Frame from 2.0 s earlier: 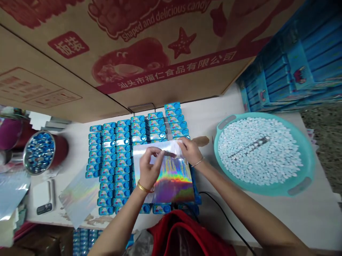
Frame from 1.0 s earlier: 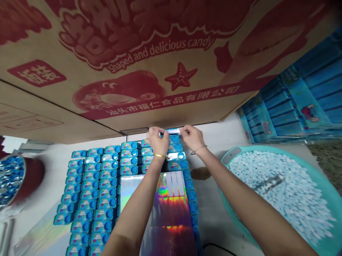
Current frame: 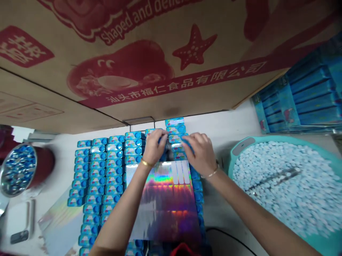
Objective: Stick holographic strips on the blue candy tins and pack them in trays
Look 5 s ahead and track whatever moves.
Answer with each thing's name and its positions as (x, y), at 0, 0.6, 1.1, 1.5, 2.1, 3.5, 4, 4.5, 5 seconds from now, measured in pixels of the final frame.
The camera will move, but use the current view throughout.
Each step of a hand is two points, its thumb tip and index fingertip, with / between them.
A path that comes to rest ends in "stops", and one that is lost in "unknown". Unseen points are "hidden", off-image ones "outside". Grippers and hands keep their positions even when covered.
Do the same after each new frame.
holographic strip: hidden hidden (173, 158) (180, 132) (181, 127) (177, 129) stops
holographic strip: hidden hidden hidden hidden hidden hidden (165, 180) (180, 153) (183, 135)
left hand: (166, 135)/(169, 135) (169, 168)/(172, 165) (168, 158)/(163, 162) (177, 130)/(171, 134) (174, 126)/(174, 129) (161, 167)/(163, 162) (163, 186)/(164, 187) (172, 150)/(169, 155) (175, 136)/(175, 138)
right hand: (183, 142)/(181, 137) (176, 163)/(174, 165) (193, 161)/(181, 162) (200, 127)/(189, 136) (189, 125)/(192, 134) (171, 170)/(169, 166) (170, 168)/(169, 165) (188, 154)/(189, 164) (192, 136)/(193, 143)

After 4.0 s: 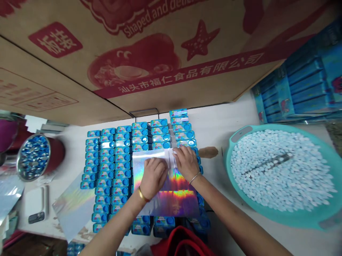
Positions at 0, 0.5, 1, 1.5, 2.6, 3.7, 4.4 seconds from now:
holographic strip: (169, 162) (183, 138) (185, 124) (183, 125) stops
holographic strip: hidden hidden hidden hidden (163, 167) (190, 132) (185, 135)
left hand: (167, 167)/(168, 168) (176, 135)/(174, 139) (179, 125)/(179, 127) (179, 126)/(171, 119) (162, 171)/(163, 171) (183, 133)/(183, 135) (164, 141)/(166, 140)
right hand: (174, 153)/(172, 151) (191, 138)/(191, 147) (194, 124)/(195, 131) (192, 126)/(188, 130) (169, 155)/(168, 152) (198, 132)/(198, 138) (187, 148)/(184, 138)

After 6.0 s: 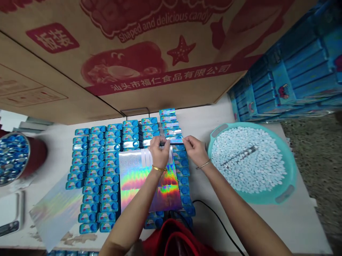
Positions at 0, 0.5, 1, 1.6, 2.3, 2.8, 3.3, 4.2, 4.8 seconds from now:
holographic strip: hidden hidden hidden hidden (155, 171) (181, 147) stops
left hand: (168, 141)/(167, 144) (171, 140)/(168, 136) (155, 143)/(154, 138) (136, 160)/(139, 156) (147, 172)/(141, 173) (174, 148)/(174, 149) (174, 147)/(166, 140) (130, 163)/(133, 160) (139, 186)/(134, 189)
right hand: (182, 140)/(184, 146) (186, 138)/(185, 137) (176, 147)/(177, 139) (146, 163)/(144, 156) (161, 173)/(160, 178) (189, 147)/(189, 152) (189, 149)/(184, 148) (143, 168)/(141, 161) (156, 185)/(153, 187)

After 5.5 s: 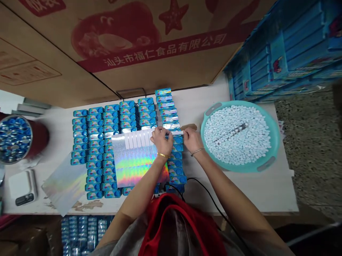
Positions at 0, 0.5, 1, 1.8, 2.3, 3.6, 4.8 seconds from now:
holographic strip: hidden hidden hidden (130, 159) (178, 141) (175, 142) (175, 142)
left hand: (169, 134)/(170, 135) (169, 134)/(164, 129) (118, 140)/(122, 138) (119, 165)/(114, 168) (171, 142)/(170, 145) (114, 141)/(117, 139) (102, 164)/(101, 165)
right hand: (184, 131)/(183, 136) (181, 136)/(178, 133) (136, 147)/(134, 139) (142, 153)/(139, 154) (186, 142)/(187, 148) (132, 147)/(131, 140) (129, 148)/(130, 140)

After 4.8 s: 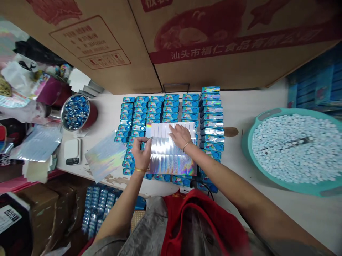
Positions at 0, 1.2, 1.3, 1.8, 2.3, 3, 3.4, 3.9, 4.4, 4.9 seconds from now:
holographic strip: (148, 134) (218, 143) (217, 143) (215, 145) stops
holographic strip: hidden hidden hidden hidden hidden (189, 159) (221, 153) (216, 150) stops
left hand: (151, 139)/(149, 140) (213, 142)/(210, 138) (213, 141)/(208, 134) (157, 126)/(160, 121) (147, 129)/(149, 128) (187, 161)/(179, 161) (213, 152)/(211, 154) (211, 150)/(205, 143) (168, 138)/(161, 133) (147, 146)/(142, 141)
right hand: (170, 133)/(169, 127) (230, 144)/(226, 143) (230, 146)/(225, 142) (191, 138)/(189, 129) (162, 136)/(161, 129) (199, 160)/(195, 164) (233, 157)/(231, 162) (228, 155)/(225, 151) (213, 151)/(212, 143) (188, 147)/(191, 143)

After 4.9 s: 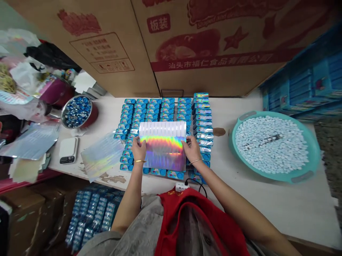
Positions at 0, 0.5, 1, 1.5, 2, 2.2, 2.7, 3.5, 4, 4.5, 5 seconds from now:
holographic sticker sheet: (163, 146) (165, 175) (170, 207) (156, 164) (160, 153) (159, 152) (161, 151) (162, 147) (162, 147) (160, 148) (159, 149)
holographic strip: hidden hidden hidden hidden hidden hidden (180, 142) (211, 155) (206, 153) stops
left hand: (145, 141)/(140, 137) (148, 161)/(144, 160) (150, 165)/(147, 162) (135, 141)/(134, 142) (170, 139)/(171, 138) (176, 137)/(178, 134) (181, 148)/(181, 149) (204, 153)/(203, 156) (202, 151)/(198, 147) (179, 135)/(181, 132) (176, 136)/(177, 138)
right hand: (182, 141)/(184, 138) (177, 163)/(182, 139) (149, 174)/(166, 175) (176, 152)/(185, 154) (178, 138)/(182, 141) (178, 134)/(180, 139) (180, 133)/(182, 139) (220, 156)/(219, 163) (216, 156)/(213, 154) (190, 148)/(186, 140) (178, 148)/(177, 141)

